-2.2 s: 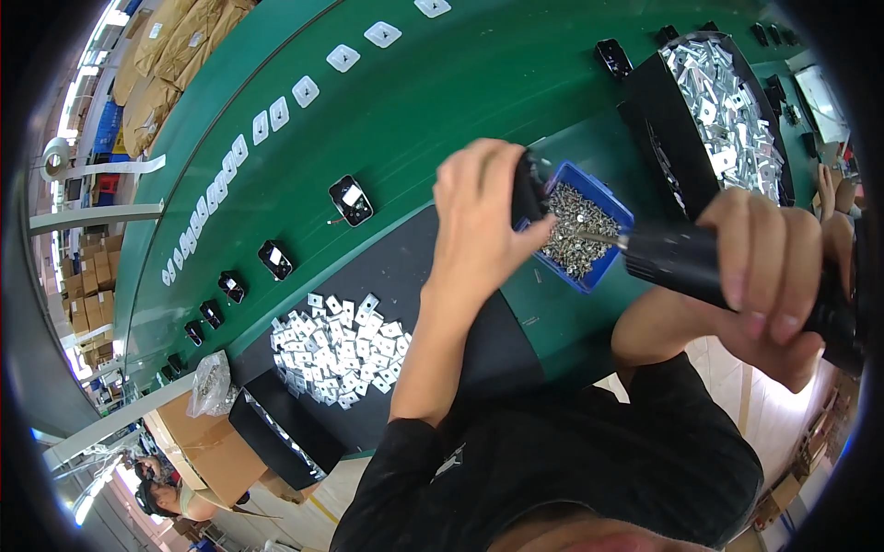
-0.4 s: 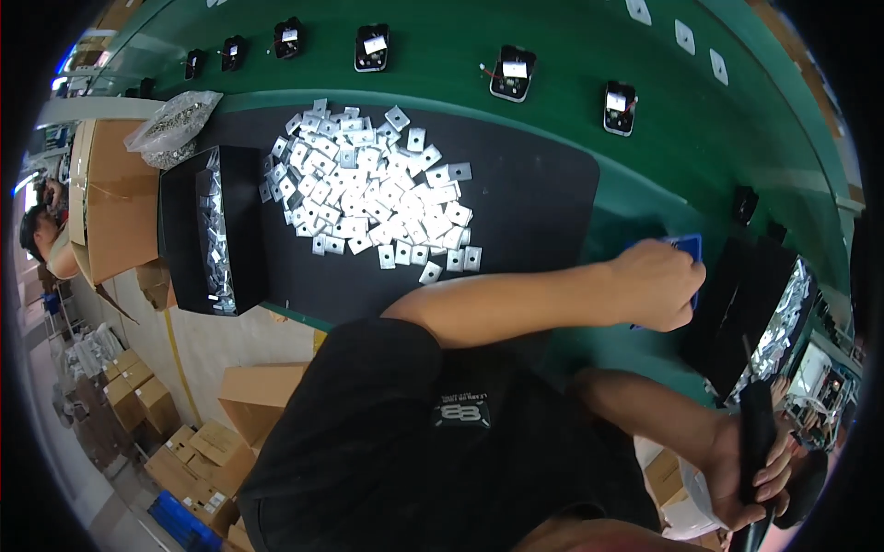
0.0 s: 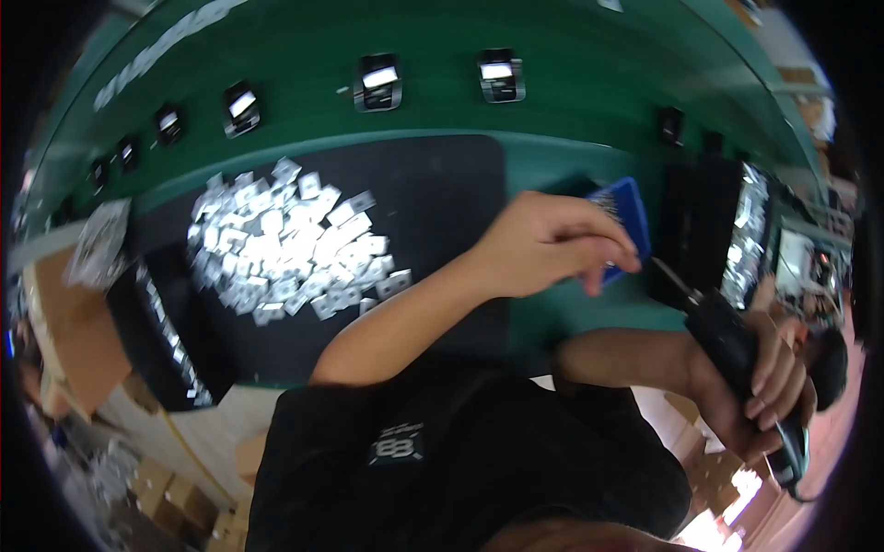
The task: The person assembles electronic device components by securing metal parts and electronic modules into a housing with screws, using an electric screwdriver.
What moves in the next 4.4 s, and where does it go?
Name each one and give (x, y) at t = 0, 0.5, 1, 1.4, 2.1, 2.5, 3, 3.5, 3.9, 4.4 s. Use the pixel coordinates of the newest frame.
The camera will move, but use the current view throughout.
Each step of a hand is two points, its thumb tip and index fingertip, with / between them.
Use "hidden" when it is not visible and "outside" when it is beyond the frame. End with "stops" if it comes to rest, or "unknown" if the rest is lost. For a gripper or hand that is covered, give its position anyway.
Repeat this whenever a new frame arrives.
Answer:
black electric screwdriver: (739, 362) (735, 352) (730, 353) (731, 343) (738, 322) (750, 324) (753, 326) (750, 342) (767, 341) (772, 340)
black plastic device housing: (670, 126) (670, 126) (670, 126) (670, 126) (670, 126) (670, 126) (670, 126) (670, 126) (670, 126) (627, 115)
square metal plate with hole: hidden hidden hidden hidden hidden hidden (371, 263) (509, 194) (641, 115) (634, 113)
small silver screw: hidden (610, 245) (611, 251) (611, 246) (614, 244) (647, 247) (657, 261) (655, 265) (712, 265) (718, 250)
left hand: (611, 244)/(621, 252) (598, 231)/(613, 253) (607, 231)/(613, 260) (605, 221)/(607, 262) (605, 212)/(602, 269) (569, 238)/(540, 233) (368, 272)/(357, 262) (492, 199)/(489, 187) (640, 122)/(639, 113) (628, 108)/(627, 99)
right hand: (769, 451)/(798, 423) (772, 448)/(802, 413) (765, 448)/(795, 420) (766, 443)/(799, 409) (781, 415)/(815, 370) (796, 396)/(809, 365) (800, 387)/(785, 376) (793, 405)/(790, 386) (787, 401)/(808, 372) (790, 396)/(811, 365)

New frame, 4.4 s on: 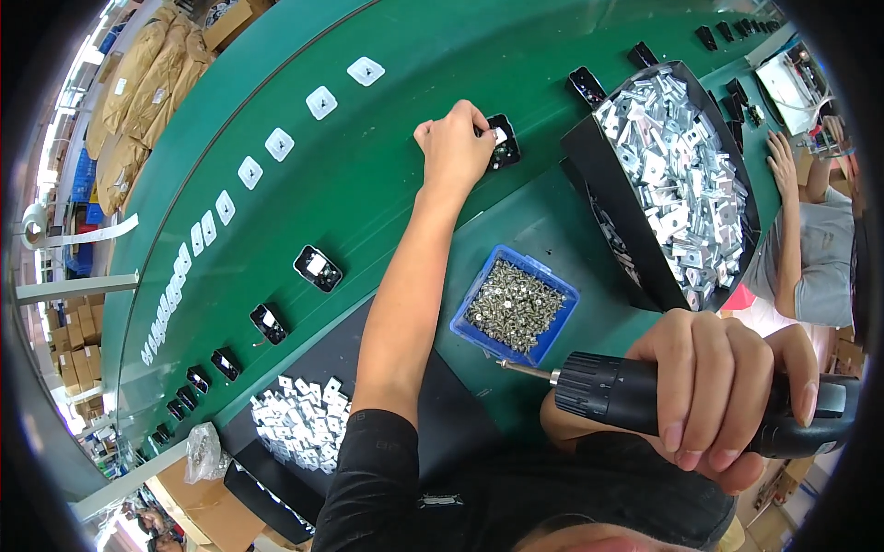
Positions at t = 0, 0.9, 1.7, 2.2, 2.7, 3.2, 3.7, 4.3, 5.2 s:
black electric screwdriver: (691, 403) (684, 388) (619, 404) (611, 404) (580, 422) (572, 408) (521, 436) (681, 377) (663, 358)
black plastic device housing: (499, 142) (488, 225) (435, 363) (440, 365) (447, 370) (446, 374) (458, 364) (362, 266) (364, 260)
square metal plate with hole: (499, 137) (494, 202) (480, 304) (487, 308) (491, 317) (493, 317) (504, 314) hidden hidden
small silver screw: (499, 363) (520, 348) (446, 353) (441, 357) (431, 375) hidden hidden hidden hidden
left hand: (489, 140)/(482, 131) (505, 258)/(471, 177) (477, 368)/(429, 302) (476, 367)/(442, 305) (477, 375)/(451, 312) (480, 381)/(456, 309) (489, 383)/(475, 303) (394, 272)/(345, 239) (396, 269)/(372, 254)
right hand: (737, 485)/(799, 401) (740, 470)/(803, 383) (690, 502)/(747, 442) (683, 503)/(744, 435) (627, 514)/(680, 490) (643, 506)/(708, 443) (567, 540)/(612, 514) (755, 478)/(797, 421) (742, 457)/(794, 379)

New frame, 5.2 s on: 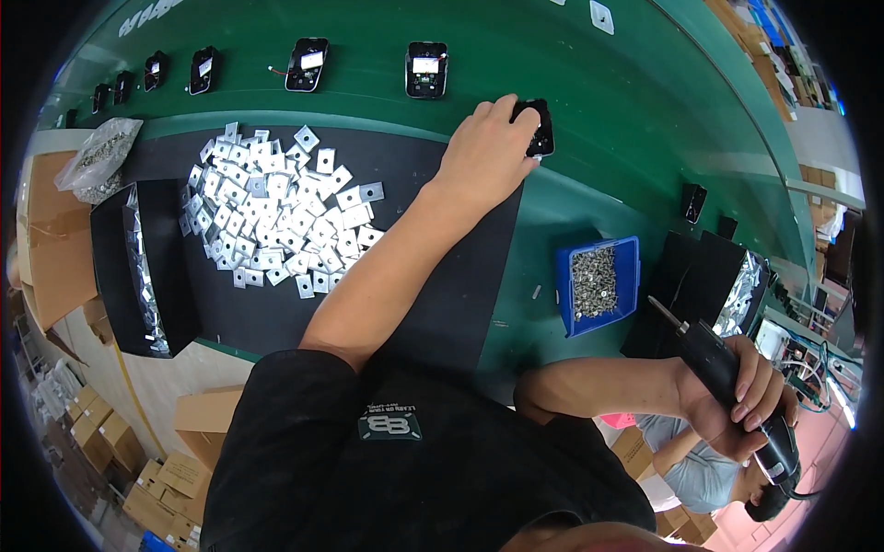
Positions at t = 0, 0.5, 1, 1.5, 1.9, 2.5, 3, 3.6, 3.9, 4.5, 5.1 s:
black electric screwdriver: (729, 386) (726, 391) (721, 395) (727, 399) (743, 408) (746, 414) (730, 410) (713, 382) (716, 383) (722, 406) (721, 405)
black plastic device housing: (535, 128) (541, 115) (541, 115) (518, 104) (484, 96) stops
square metal plate with hole: hidden hidden hidden (512, 100) (487, 92) stops
left hand: (527, 160)/(527, 129) (600, 242)/(613, 230) (588, 212)/(593, 173) (525, 154)/(512, 103) (598, 338)/(617, 326) (586, 326)/(590, 324) (587, 323)/(591, 319) (603, 333)/(600, 327) (606, 328)/(597, 308) (622, 317)/(639, 281) (626, 332)/(641, 295)
right hand: (755, 450)/(785, 420) (751, 457)/(783, 429) (732, 469)/(779, 444) (727, 470)/(778, 444) (725, 471)/(776, 452) (731, 481)/(778, 455) (729, 484)/(772, 457) (735, 472)/(778, 440) (746, 467)/(782, 436) (747, 482)/(783, 449) (749, 479)/(782, 445)

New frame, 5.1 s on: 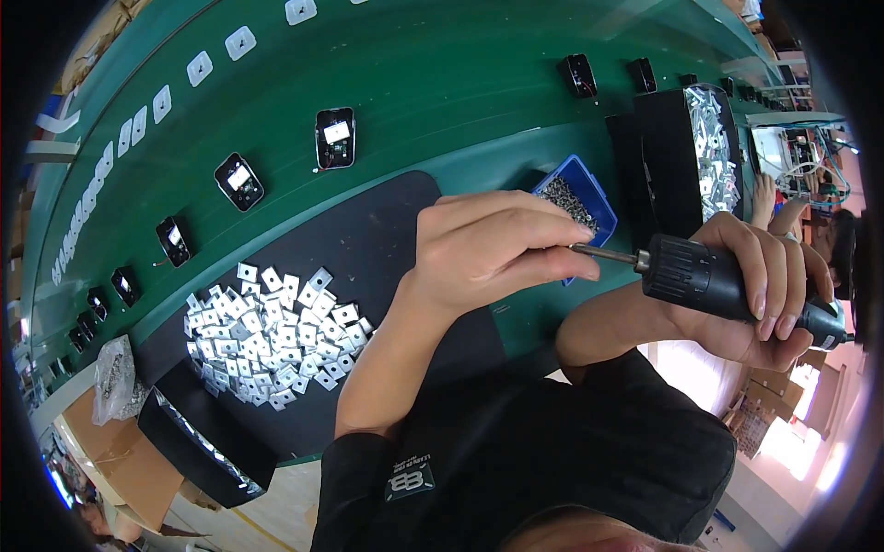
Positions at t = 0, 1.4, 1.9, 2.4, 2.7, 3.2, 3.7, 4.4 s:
black electric screwdriver: (739, 286) hidden (739, 270) (731, 285) (726, 287) (718, 284) (720, 254) (751, 254)
square metal plate with hole: hidden (323, 277) (361, 259) (499, 279) (500, 299) (469, 256) (447, 226) (467, 169)
small silver screw: (573, 247) hidden (598, 229) (585, 254) (573, 264) (579, 265) (579, 227) (661, 206)
left hand: (589, 273)/(580, 232) (333, 292)/(314, 276) (349, 252)/(371, 245) (536, 257)/(530, 255) (558, 274)/(568, 246) (546, 272)/(562, 240) (457, 242)/(455, 194) (470, 182)/(464, 177)

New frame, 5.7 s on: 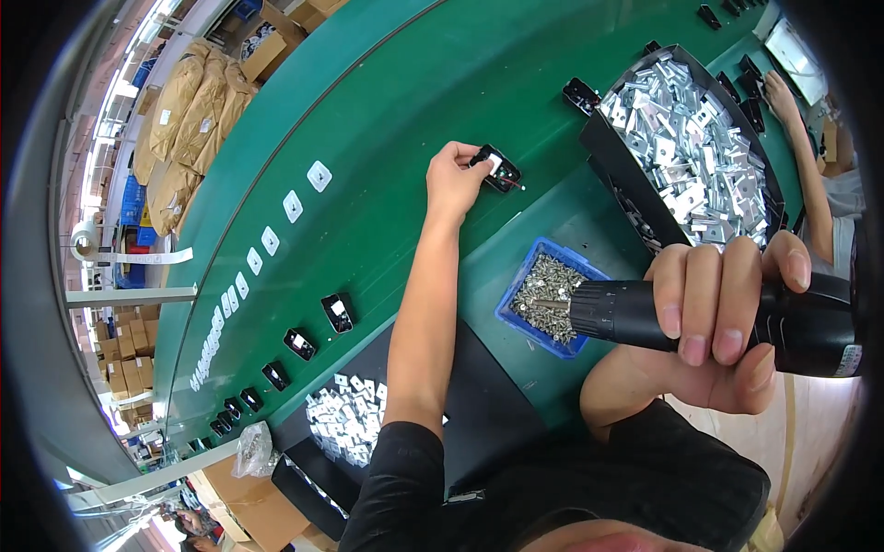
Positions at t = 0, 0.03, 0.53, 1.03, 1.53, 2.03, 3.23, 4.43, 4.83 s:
black electric screwdriver: (711, 320) (711, 322) (714, 323) (714, 318) (708, 312) (644, 320) (618, 323) (677, 274) (715, 242)
black plastic device housing: (497, 168) (497, 168) (497, 168) (495, 170) (487, 179) (474, 309) (488, 320) (463, 250) (405, 251)
square metal plate with hole: (493, 163) (493, 164) (491, 169) (491, 167) (482, 173) (480, 298) (487, 309) hidden (405, 246)
small silver screw: (536, 302) (534, 304) (540, 307) (541, 303) (543, 300) (491, 315) (482, 315) hidden hidden
left hand: (492, 165)/(480, 154) (491, 166)/(478, 155) (480, 170)/(476, 158) (485, 165)/(470, 154) (504, 203)/(463, 159) (515, 326)/(455, 254) (521, 333)/(494, 264) (487, 260)/(453, 214) (449, 253)/(400, 214)
right hand: (757, 385)/(798, 266) (756, 386)/(798, 266) (755, 388)/(798, 272) (756, 375)/(794, 263) (757, 374)/(795, 262) (721, 386)/(759, 280) (685, 389)/(729, 292) (757, 314)/(771, 214) (787, 283)/(794, 197)

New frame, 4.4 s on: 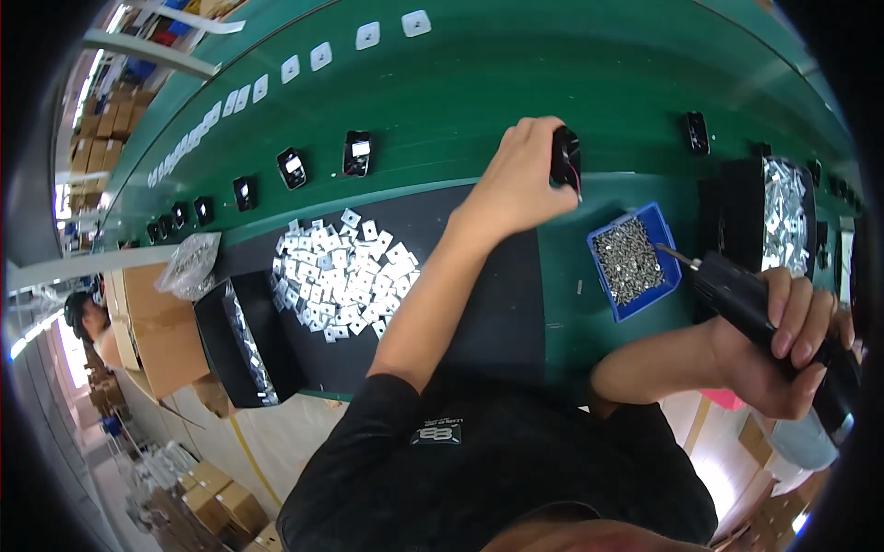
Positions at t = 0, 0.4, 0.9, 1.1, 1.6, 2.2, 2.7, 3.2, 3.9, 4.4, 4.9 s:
black electric screwdriver: (767, 320) (785, 319) (790, 369) (787, 355) (803, 350) (789, 366) (779, 355) (761, 348) (750, 363) (742, 366) (763, 371)
black plastic device housing: (565, 161) (490, 126) stops
small silver screw: hidden hidden hidden hidden hidden hidden (640, 225) (638, 236) (636, 257) (635, 256) (669, 261)
left hand: (563, 187)/(557, 125) (516, 158)/(489, 93) (636, 268)/(634, 261) (639, 265)/(636, 261) (656, 260)/(651, 258) (646, 262)/(647, 242) (643, 203)/(644, 225) (635, 196)/(633, 248) (643, 210)/(624, 263) (656, 213)/(614, 270) (613, 158)/(641, 258)

